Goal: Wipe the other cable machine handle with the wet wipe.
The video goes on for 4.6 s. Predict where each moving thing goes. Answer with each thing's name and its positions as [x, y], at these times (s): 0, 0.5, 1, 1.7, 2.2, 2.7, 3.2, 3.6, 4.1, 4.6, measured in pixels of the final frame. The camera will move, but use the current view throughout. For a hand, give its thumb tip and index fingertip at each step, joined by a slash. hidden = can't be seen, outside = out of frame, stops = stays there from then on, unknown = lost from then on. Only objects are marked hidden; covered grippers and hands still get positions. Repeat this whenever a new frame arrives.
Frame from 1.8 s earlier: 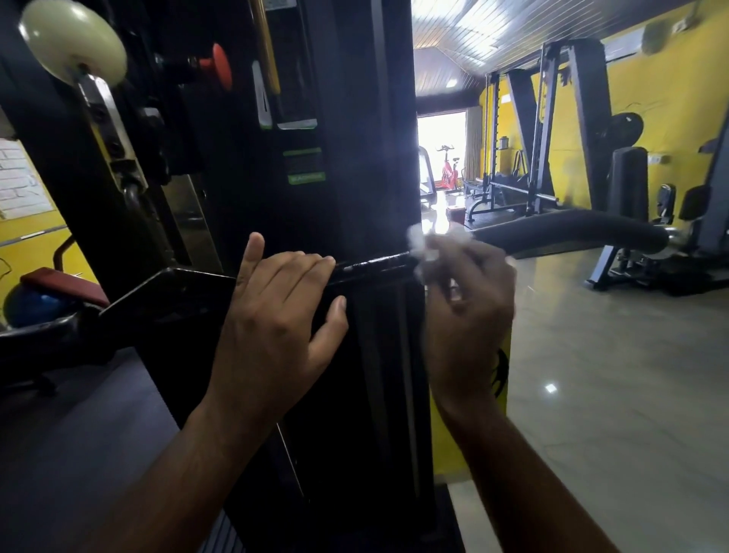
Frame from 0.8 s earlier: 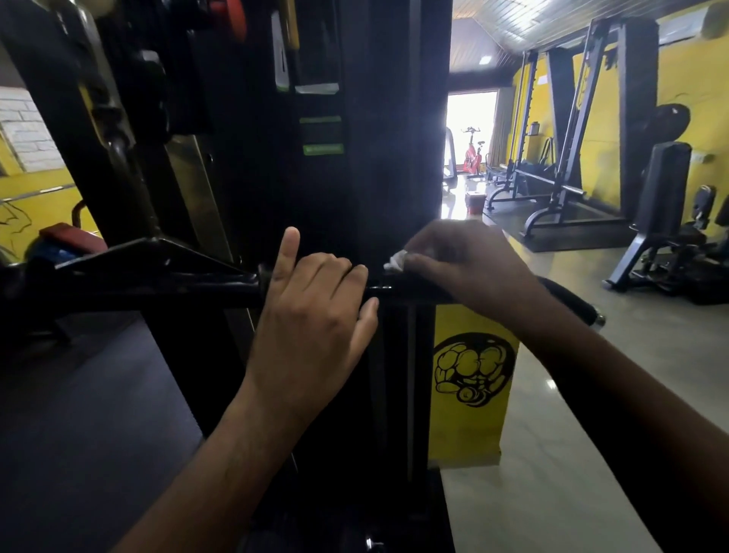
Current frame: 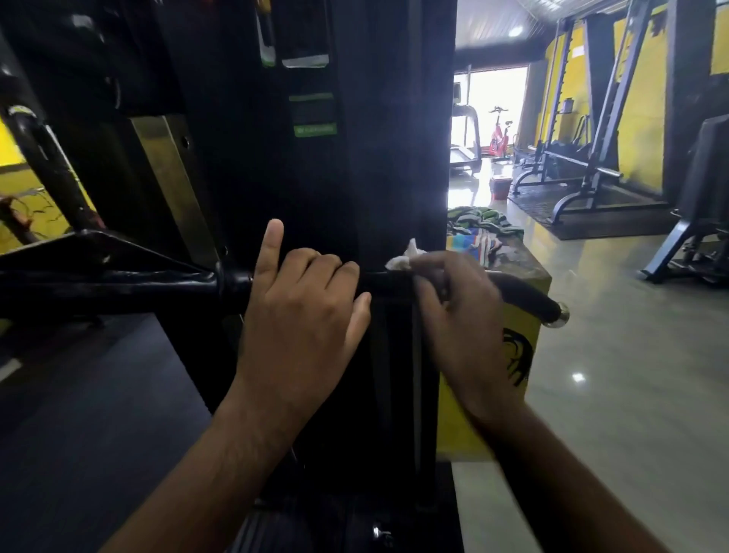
white wet wipe: [406, 258] [398, 301] [418, 272] [417, 244] [421, 263] [440, 267] [442, 307] [495, 288] [482, 248] [496, 257]
black cable machine handle bar: [296, 288] [302, 282] [333, 269] [347, 275] [341, 287] [347, 293] [354, 283] [377, 272] [411, 272] [401, 282]
left hand: [359, 290]/[340, 270] [357, 283]/[343, 257] [364, 277]/[348, 244] [396, 278]/[380, 246] [404, 292]/[388, 261] [403, 295]/[384, 265] [414, 288]/[394, 257] [411, 281]/[394, 245] [430, 283]/[409, 247] [443, 298]/[418, 260]
right hand: [414, 282]/[400, 265] [372, 298]/[375, 283] [415, 281]/[423, 272] [450, 251]/[429, 243] [435, 253]/[423, 271] [463, 291]/[445, 270] [429, 303]/[428, 287] [478, 288]/[483, 279] [489, 277]/[492, 245] [528, 279]/[507, 249]

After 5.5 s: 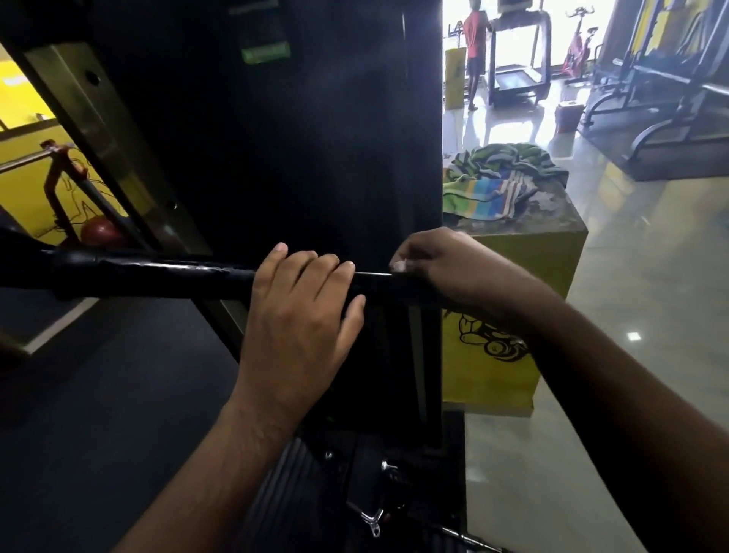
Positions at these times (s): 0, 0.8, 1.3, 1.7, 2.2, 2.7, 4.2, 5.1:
white wet wipe: [398, 267] [422, 295] [446, 259] [433, 236] [425, 255] [402, 274] [486, 275] [433, 295]
black cable machine handle bar: [256, 283] [309, 271] [318, 256] [322, 265] [303, 276] [283, 291] [320, 280] [296, 299]
left hand: [350, 294]/[336, 264] [380, 276]/[353, 246] [383, 266]/[355, 231] [382, 270]/[357, 238] [391, 289]/[368, 259] [390, 298]/[370, 271] [415, 281]/[400, 254] [411, 308]/[397, 285]
right hand: [400, 262]/[382, 266] [397, 298]/[395, 276] [432, 277]/[438, 267] [441, 268]/[438, 245] [458, 261]/[442, 256] [416, 266]/[406, 274] [474, 281]/[476, 272] [455, 290]/[430, 290]

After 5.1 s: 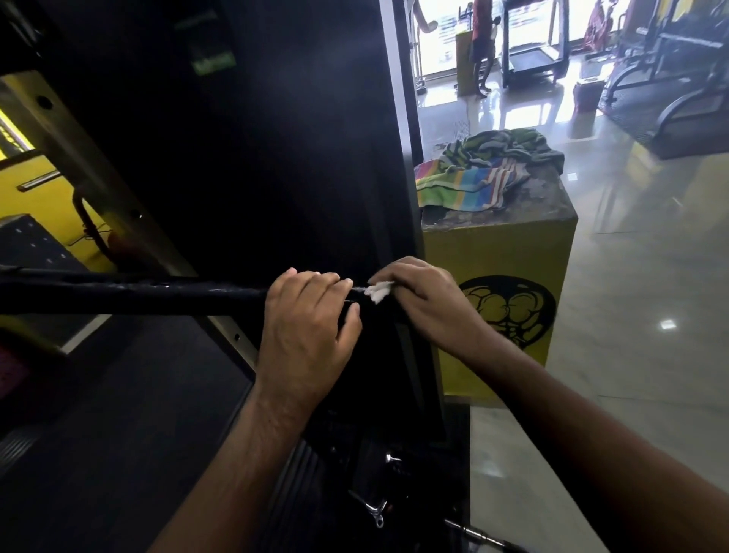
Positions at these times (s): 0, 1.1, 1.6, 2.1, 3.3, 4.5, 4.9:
white wet wipe: [379, 291] [431, 313] [445, 284] [426, 282] [425, 312] [438, 322] [448, 293]
black cable machine handle bar: [233, 300] [277, 285] [281, 275] [280, 286] [271, 307] [286, 288] [291, 284]
left hand: [350, 305]/[339, 282] [378, 284]/[366, 257] [379, 277]/[367, 249] [381, 294]/[367, 265] [376, 314]/[364, 286] [389, 296]/[373, 268] [393, 294]/[377, 265]
right hand: [402, 285]/[377, 286] [420, 306]/[423, 296] [445, 290]/[448, 294] [434, 279]/[426, 272] [436, 303]/[429, 300] [443, 322]/[457, 314] [462, 296]/[462, 281]

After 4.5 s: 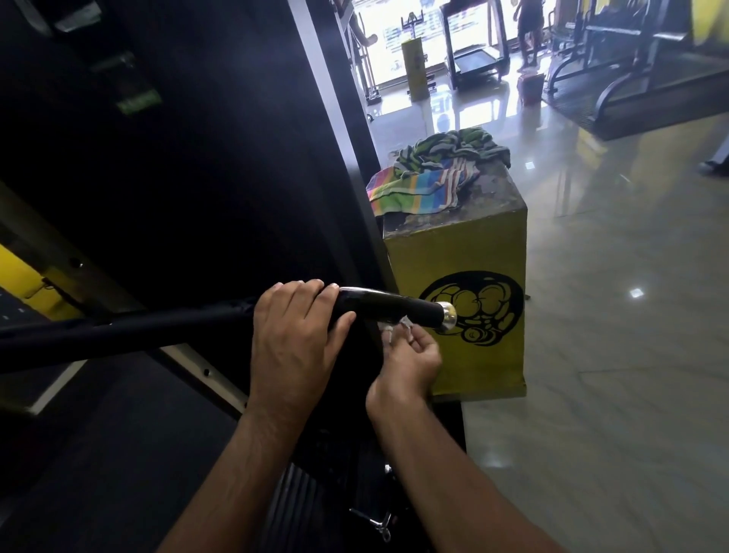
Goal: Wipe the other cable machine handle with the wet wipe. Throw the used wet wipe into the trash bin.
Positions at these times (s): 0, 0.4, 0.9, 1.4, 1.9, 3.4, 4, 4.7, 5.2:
white wet wipe: [398, 328] [401, 299] [382, 306] [349, 318] hidden [329, 321] [384, 377] [701, 421] hidden
black cable machine handle bar: [233, 318] [237, 314] [221, 330] [207, 343] [220, 337] [212, 343] [208, 370] [352, 266] hidden
left hand: [341, 310]/[323, 285] [344, 308]/[325, 282] [332, 323]/[315, 300] [321, 331]/[306, 314] [329, 330]/[314, 311] [325, 334]/[317, 316] [331, 364]/[327, 346] [576, 384]/[575, 364] outside
right hand: [402, 328]/[415, 318] [414, 300]/[412, 286] [389, 295]/[381, 288] [352, 321]/[344, 331] [390, 324]/[387, 331] [348, 325]/[331, 306] [395, 373]/[391, 377] [701, 424]/[701, 430] unknown

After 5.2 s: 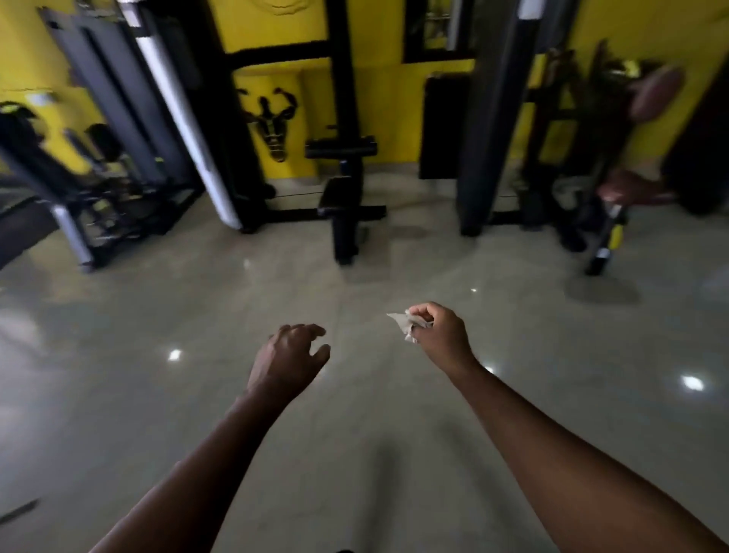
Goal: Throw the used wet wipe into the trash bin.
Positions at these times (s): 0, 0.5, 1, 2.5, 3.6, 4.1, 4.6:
white wet wipe: [407, 324] [620, 249] outside outside hidden hidden hidden
left hand: [333, 337]/[331, 322] [548, 233]/[552, 229] outside outside unknown
right hand: [417, 326]/[418, 311] [616, 252]/[621, 255] outside outside unknown

